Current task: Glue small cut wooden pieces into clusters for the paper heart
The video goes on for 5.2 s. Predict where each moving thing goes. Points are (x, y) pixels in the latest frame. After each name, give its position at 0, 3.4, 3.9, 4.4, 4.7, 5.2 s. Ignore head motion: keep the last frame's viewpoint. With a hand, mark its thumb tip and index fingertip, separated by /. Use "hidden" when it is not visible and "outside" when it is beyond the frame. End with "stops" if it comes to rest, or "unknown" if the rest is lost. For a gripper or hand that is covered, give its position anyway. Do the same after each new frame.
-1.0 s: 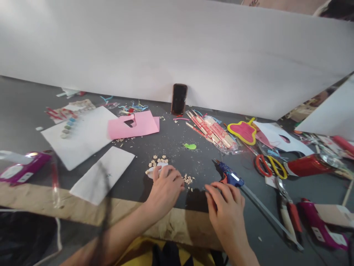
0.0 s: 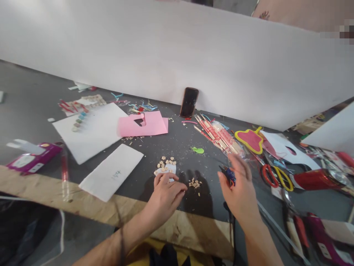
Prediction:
blue hot glue gun: (229, 176) hidden (240, 182) (237, 178) stops
small cut wooden piece: hidden hidden (199, 193) (199, 193) (197, 189) (193, 189)
left hand: (182, 190)/(186, 192) (191, 183)/(190, 183) (184, 182)/(185, 183) (186, 185)/(187, 186) (185, 188)/(187, 189) (189, 189)/(192, 190)

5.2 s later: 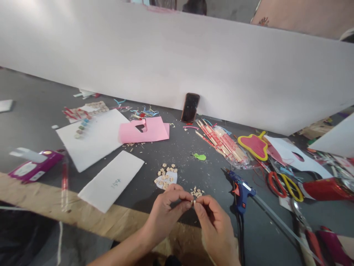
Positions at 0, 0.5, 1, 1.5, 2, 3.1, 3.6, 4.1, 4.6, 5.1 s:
blue hot glue gun: (242, 188) (242, 188) (242, 188) (242, 188) (246, 190) (248, 207) (225, 204) (222, 203) (221, 203) (234, 198)
left hand: (190, 201)/(194, 202) (191, 204)/(195, 206) (188, 200)/(193, 202) (184, 201)/(189, 204) (193, 193)/(193, 196) (192, 194)/(193, 196) (188, 188)/(189, 186) (187, 189)/(187, 185) (187, 189)/(185, 187) (185, 189)/(183, 189)
right hand: (196, 202)/(193, 208) (196, 206)/(194, 213) (203, 206)/(199, 202) (238, 203)/(244, 207) (242, 195)/(246, 204) (240, 216)/(240, 207) (226, 214)/(219, 210) (223, 214)/(215, 215) (223, 214)/(216, 214) (234, 205)/(226, 203)

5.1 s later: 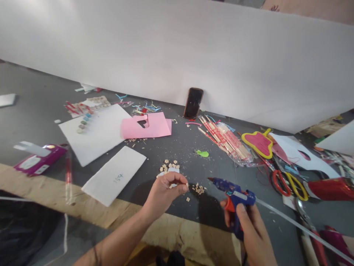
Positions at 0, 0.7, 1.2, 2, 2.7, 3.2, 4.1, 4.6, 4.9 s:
small wooden piece, base of a cluster: (188, 199) (188, 199) (189, 198) (193, 210) (196, 217) (189, 207) (187, 205) stops
small cut wooden piece: (187, 185) (184, 193) (181, 198) (192, 210) hidden hidden hidden hidden hidden
left hand: (188, 186)/(186, 185) (181, 190)/(181, 195) (178, 194)/(180, 199) (193, 206)/(194, 212) (194, 216)/(196, 219) (185, 210)/(186, 205) (184, 202)/(186, 204) stops
right hand: (238, 202)/(229, 201) (205, 199)/(199, 197) (192, 198)/(189, 200) (197, 211)/(192, 211) (199, 216)/(193, 219) (195, 206)/(189, 208) (189, 204)/(186, 210) (188, 204)/(186, 210) (191, 204)/(186, 201)

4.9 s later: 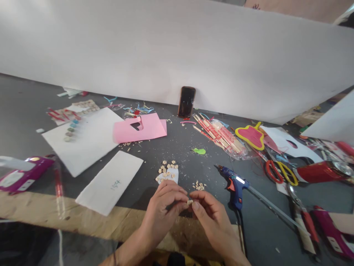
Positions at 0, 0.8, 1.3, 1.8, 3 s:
small wooden piece, base of a cluster: (190, 202) (192, 203) (193, 203) (192, 202) (198, 199)
left hand: (188, 199)/(189, 203) (192, 202)/(192, 200) (190, 201)/(192, 204) (189, 201)/(192, 204) (188, 201)/(191, 196)
right hand: (193, 202)/(188, 199) (196, 202)/(192, 208) (196, 202)/(193, 207) (196, 204)/(191, 208) (202, 200)/(199, 203)

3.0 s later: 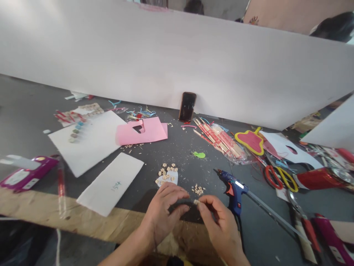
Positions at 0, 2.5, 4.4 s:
small wooden piece, base of a cluster: (196, 202) (223, 234) hidden
left hand: (186, 203)/(189, 198) (148, 200)/(149, 207) (156, 192)/(155, 199)
right hand: (200, 203)/(197, 206) (226, 244)/(224, 234) unknown

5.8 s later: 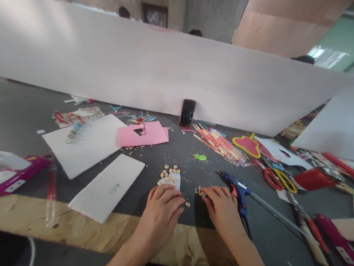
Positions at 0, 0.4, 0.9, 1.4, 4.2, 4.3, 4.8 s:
blue hot glue gun: (238, 188) (238, 188) (238, 188) (238, 188) hidden (248, 198) (245, 200)
small cut wooden piece: hidden hidden (198, 208) hidden (179, 211) stops
left hand: (179, 204)/(187, 203) (184, 207)/(192, 207) (190, 210)/(199, 208) (187, 213)/(194, 222) (176, 206)/(178, 211) (174, 206)/(176, 211) (173, 208)/(176, 213)
right hand: (207, 196)/(201, 192) (205, 194)/(202, 195) (204, 208)/(201, 209) (225, 210)/(221, 204) unknown

